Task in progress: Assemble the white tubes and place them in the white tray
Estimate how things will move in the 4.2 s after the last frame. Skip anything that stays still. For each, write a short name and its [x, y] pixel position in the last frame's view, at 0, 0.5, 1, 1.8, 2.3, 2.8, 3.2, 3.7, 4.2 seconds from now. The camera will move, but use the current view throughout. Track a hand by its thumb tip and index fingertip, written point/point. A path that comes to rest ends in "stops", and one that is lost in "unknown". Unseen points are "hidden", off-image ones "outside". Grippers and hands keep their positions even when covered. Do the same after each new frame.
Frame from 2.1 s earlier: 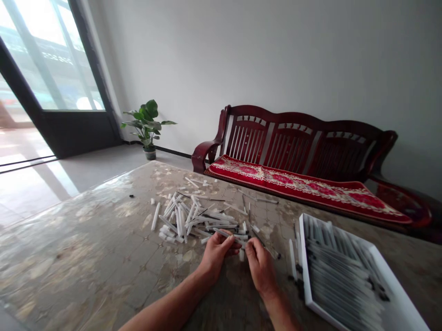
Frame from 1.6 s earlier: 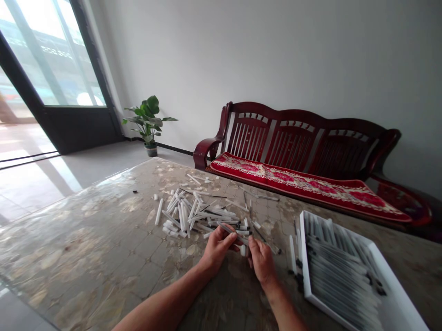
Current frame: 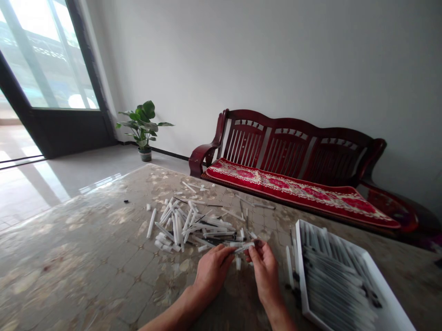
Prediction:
white translucent pen tube: [243, 247] [240, 251] [238, 249] [316, 233] hidden hidden hidden hidden hidden
left hand: [231, 254]/[237, 252] [230, 255]/[236, 251] [227, 255]/[235, 252] [231, 252]/[234, 239] [229, 251]/[232, 244] [225, 252]/[231, 250] [225, 255]/[228, 259] [225, 254]/[227, 258] [226, 248]/[229, 256]
right hand: [251, 244]/[252, 242] [247, 246]/[248, 249] [240, 248]/[245, 253] [319, 225]/[318, 229] unknown

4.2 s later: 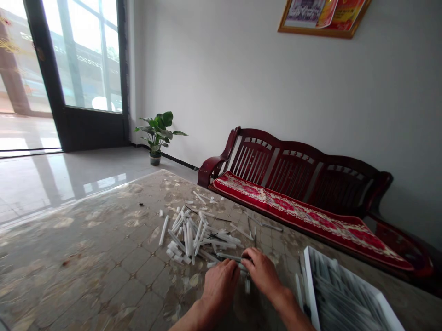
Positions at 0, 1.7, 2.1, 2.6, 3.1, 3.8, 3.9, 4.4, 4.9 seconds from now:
white translucent pen tube: [231, 257] [212, 243] [216, 246] [218, 248] [230, 256] [225, 248] [225, 248] [229, 252] [230, 254]
thin black pen refill: hidden hidden [247, 259] [253, 274] [249, 274] hidden hidden hidden hidden
left hand: [235, 267]/[237, 276] [222, 240]/[224, 246] [220, 244]/[221, 245] [221, 246]/[222, 247] [238, 253]/[236, 260] [231, 248]/[229, 249] [232, 248]/[229, 249] [235, 253]/[232, 252] [237, 254]/[234, 253]

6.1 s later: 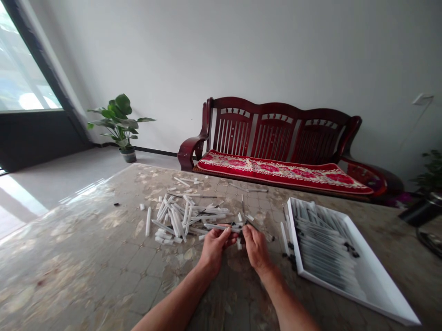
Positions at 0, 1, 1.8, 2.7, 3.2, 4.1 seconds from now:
white translucent pen tube: [222, 228] [227, 231] [233, 225] [233, 228] [241, 225] [344, 234]
left hand: [233, 229]/[230, 228] [234, 231]/[230, 232] [224, 228]/[228, 228] [229, 234]/[231, 233] stops
right hand: [243, 226]/[240, 237] [241, 226]/[239, 243] [248, 232]/[245, 230] [247, 232]/[239, 229] [237, 231]/[238, 228] [346, 227]/[347, 232]

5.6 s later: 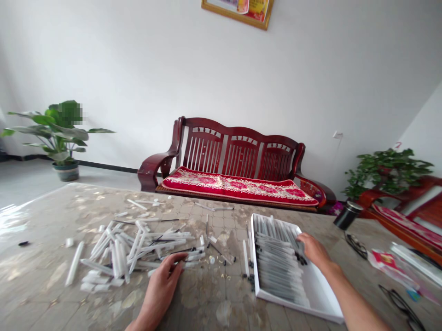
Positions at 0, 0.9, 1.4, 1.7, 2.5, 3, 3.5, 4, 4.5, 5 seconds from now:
white translucent pen tube: hidden hidden hidden hidden [184, 250] [196, 259] [183, 252] [171, 252] [165, 252] [162, 253]
thin black pen refill: hidden hidden hidden hidden hidden hidden hidden [216, 247] [217, 245] [199, 256]
left hand: [183, 261]/[187, 257] [186, 277]/[186, 281] [186, 275]/[187, 281] [185, 275]/[187, 280] [181, 259]/[188, 256] [188, 265]/[192, 264] [175, 248]/[173, 244] [173, 251]/[170, 250] [168, 248]/[166, 251] [164, 249]/[162, 253]
right hand: [306, 246]/[294, 242] [203, 255]/[199, 255] [188, 242]/[187, 240] [182, 246]/[181, 242] [195, 263]/[190, 264] [202, 254]/[202, 249] [199, 255]/[199, 253] [224, 254]/[223, 252] [222, 251]/[221, 254] [212, 256]/[205, 260]

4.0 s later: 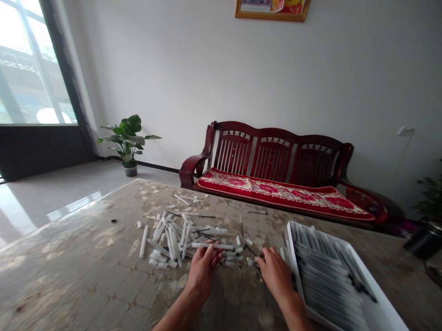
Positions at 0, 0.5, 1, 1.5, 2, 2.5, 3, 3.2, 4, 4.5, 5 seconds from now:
white translucent pen tube: [213, 246] [208, 245] [205, 245] [206, 245] [221, 252] [215, 249] [218, 250] stops
thin black pen refill: [252, 249] [252, 247] [237, 254] [238, 255] hidden hidden hidden hidden hidden hidden hidden
left hand: [214, 245]/[212, 243] [210, 242]/[208, 243] [206, 241]/[205, 245] [208, 242]/[207, 246] [229, 251]/[225, 254] [218, 249]/[217, 250] [219, 248]/[218, 251] [219, 248]/[217, 251] [219, 249]/[218, 251] [221, 247]/[218, 250] [222, 247]/[219, 252]
right hand: [260, 257]/[259, 256] [259, 254]/[257, 257] [250, 257]/[243, 259] [251, 256]/[245, 260] [244, 260]/[239, 249] [256, 248]/[250, 241] [250, 253]/[244, 255] [250, 252]/[248, 253] [241, 255]/[239, 255] stops

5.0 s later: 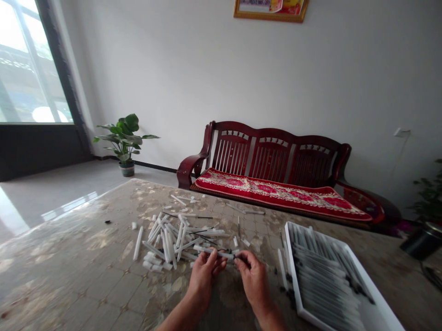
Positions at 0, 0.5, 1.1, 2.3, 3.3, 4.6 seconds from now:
white translucent pen tube: [215, 252] [218, 254] [219, 255] [221, 254] [222, 254] [347, 270]
left hand: [219, 249]/[215, 254] [223, 252]/[218, 256] [224, 254]/[220, 256] [225, 253]/[221, 254] [226, 254]/[222, 255] [228, 256]/[226, 254]
right hand: [236, 257]/[235, 259] [240, 257]/[238, 260] [243, 253]/[238, 269] [241, 256]/[238, 278] [239, 257]/[235, 278] [341, 261]/[350, 274]

